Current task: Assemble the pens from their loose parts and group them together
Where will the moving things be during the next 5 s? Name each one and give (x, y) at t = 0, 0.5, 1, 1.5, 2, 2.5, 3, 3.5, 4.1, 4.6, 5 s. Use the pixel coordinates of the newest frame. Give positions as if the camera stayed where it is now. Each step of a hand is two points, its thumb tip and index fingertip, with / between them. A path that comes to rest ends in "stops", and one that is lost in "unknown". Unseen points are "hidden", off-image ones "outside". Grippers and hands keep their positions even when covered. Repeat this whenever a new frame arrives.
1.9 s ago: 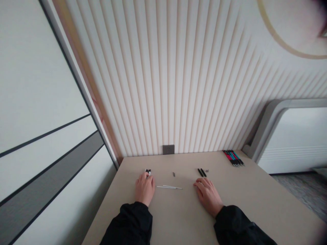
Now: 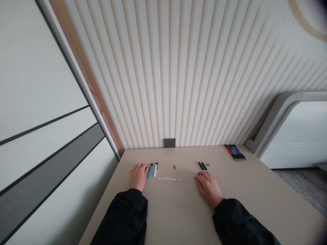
white pen barrel with black clip: (156, 169) (156, 169) (156, 169) (156, 169) (159, 164) (165, 166) (176, 168) (180, 171) (177, 163) (175, 167) hidden
thin white ink refill: (170, 180) (170, 180) (170, 180) (170, 180) (170, 180) (170, 180) (170, 180) (170, 180) (170, 180) (170, 180) (178, 180)
left hand: (148, 168)/(148, 168) (154, 168)/(156, 169) (177, 181)/(176, 176) (160, 174)/(166, 169) (154, 176)/(160, 174) (159, 174)/(161, 175) (170, 181)/(173, 177) (174, 184)/(178, 181) (165, 176)/(166, 171) (167, 177)/(169, 172) (170, 179)/(172, 177)
right hand: (199, 180)/(195, 179) (196, 181)/(190, 178) (180, 185)/(175, 182) (180, 183)/(179, 184) (183, 180)/(181, 182) (183, 180)/(181, 182) (184, 181)/(181, 181) (184, 183)/(180, 180) (185, 181)/(180, 177) (180, 183)/(179, 184) (185, 181)/(185, 183)

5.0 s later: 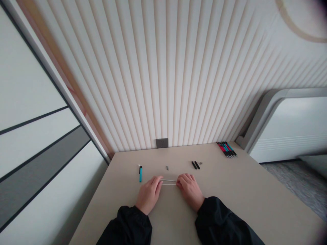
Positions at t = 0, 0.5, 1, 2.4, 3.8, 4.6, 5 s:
thin white ink refill: (169, 184) (171, 184) (161, 175) (163, 177) (172, 182) stops
small metal spring: (168, 168) (168, 168) hidden (170, 170) (178, 177) stops
left hand: (162, 183)/(164, 180) (165, 188)/(166, 190) (156, 180)/(157, 182) (157, 181)/(158, 184) (164, 186)/(165, 187) stops
right hand: (177, 184)/(177, 185) (178, 180)/(178, 184) (169, 171)/(169, 168) (172, 171)/(172, 173) (182, 177)/(179, 176) (201, 162)/(199, 160) (201, 162)/(199, 162)

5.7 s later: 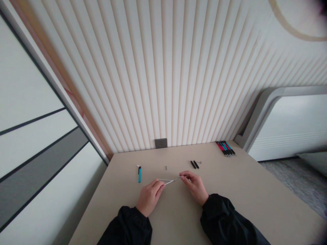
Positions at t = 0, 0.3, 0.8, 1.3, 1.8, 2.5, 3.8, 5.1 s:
thin white ink refill: (168, 182) (168, 183) (169, 185) (169, 185) (170, 186) (173, 180) (178, 182) (173, 180)
black pen grip section: (193, 165) (193, 165) (193, 165) (193, 165) (193, 165) (193, 165) (193, 165) (181, 177)
small silver pen tip: (180, 176) (179, 177) (178, 180) (177, 181) hidden hidden hidden (183, 170)
left hand: (164, 187)/(165, 188) (164, 187)/(165, 188) (165, 189)/(165, 190) (165, 188)/(166, 190) (165, 189)/(166, 190) (164, 187)/(167, 182) (175, 187)/(174, 189) (171, 182)/(172, 182)
right hand: (182, 177)/(180, 176) (182, 178)/(179, 177) (180, 181)/(177, 181) (179, 184)/(176, 182) (179, 184)/(178, 188) (183, 178)/(182, 180) (186, 181)/(183, 181) (185, 178)/(182, 176)

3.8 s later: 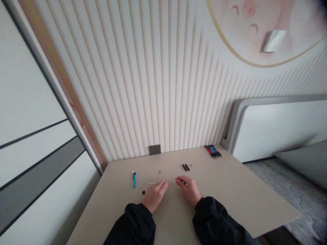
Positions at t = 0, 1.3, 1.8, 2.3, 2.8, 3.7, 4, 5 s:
thin white ink refill: (170, 182) (165, 180) (164, 184) (160, 183) stops
black pen grip section: (184, 167) (172, 178) (169, 183) (168, 183) (164, 180) (164, 179) (165, 180) (167, 181)
small silver pen tip: hidden (174, 171) (174, 171) (174, 171) (174, 170) (171, 177) (171, 178) (171, 180)
left hand: (167, 186)/(167, 189) (163, 183)/(165, 183) (165, 186)/(167, 184) (164, 183)/(165, 180) (163, 181)/(163, 182) (161, 180)/(162, 181) (163, 181)/(163, 181) (164, 183)/(165, 182)
right hand: (177, 180)/(175, 181) (176, 178)/(173, 177) (173, 183)/(169, 181) (172, 183)/(170, 183) (176, 174)/(173, 172) (173, 178)/(171, 177) (173, 179)/(170, 178) (171, 182)/(169, 180)

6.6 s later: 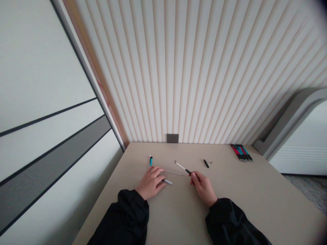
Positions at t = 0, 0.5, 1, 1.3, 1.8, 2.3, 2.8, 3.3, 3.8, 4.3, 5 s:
white pen barrel with black clip: (166, 181) (158, 171) (157, 170) (158, 173) (164, 171) (167, 172) (179, 173) (179, 174) (179, 173) (178, 172) (177, 171)
thin white ink refill: (181, 167) (179, 170) (177, 171) (177, 172) (177, 173) (178, 174) hidden hidden hidden hidden hidden
left hand: (166, 184)/(168, 180) (159, 172)/(162, 169) (157, 172)/(160, 169) (156, 174)/(159, 171) (160, 174)/(163, 171) (164, 174)/(166, 172) (176, 175)/(178, 174) (177, 177)/(179, 175) (177, 176)/(179, 175) (176, 175)/(179, 173) (172, 170)/(173, 167)

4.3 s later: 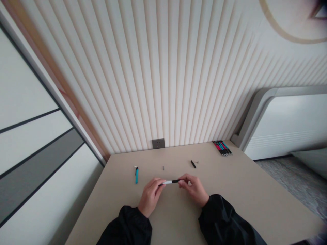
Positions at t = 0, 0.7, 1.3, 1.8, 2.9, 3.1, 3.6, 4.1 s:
white pen barrel with black clip: (166, 182) (165, 181) (167, 183) (168, 185) (166, 182) (164, 180) (173, 175) (213, 147)
black pen grip section: (175, 182) (177, 181) (177, 183) (178, 185) (178, 183) (178, 182) (185, 179) (218, 151)
left hand: (164, 186)/(167, 182) (160, 181)/(161, 177) (161, 181)/(163, 184) (161, 186)/(163, 185) (156, 179)/(162, 181) (153, 178)/(162, 176) (158, 181)/(161, 173) (165, 183)/(168, 185)
right hand: (179, 181)/(179, 184) (179, 183)/(177, 182) (180, 183)/(181, 188) (180, 181)/(184, 197) (180, 182)/(179, 190) (178, 184)/(177, 185) (189, 180)/(189, 184) (218, 153)/(219, 156)

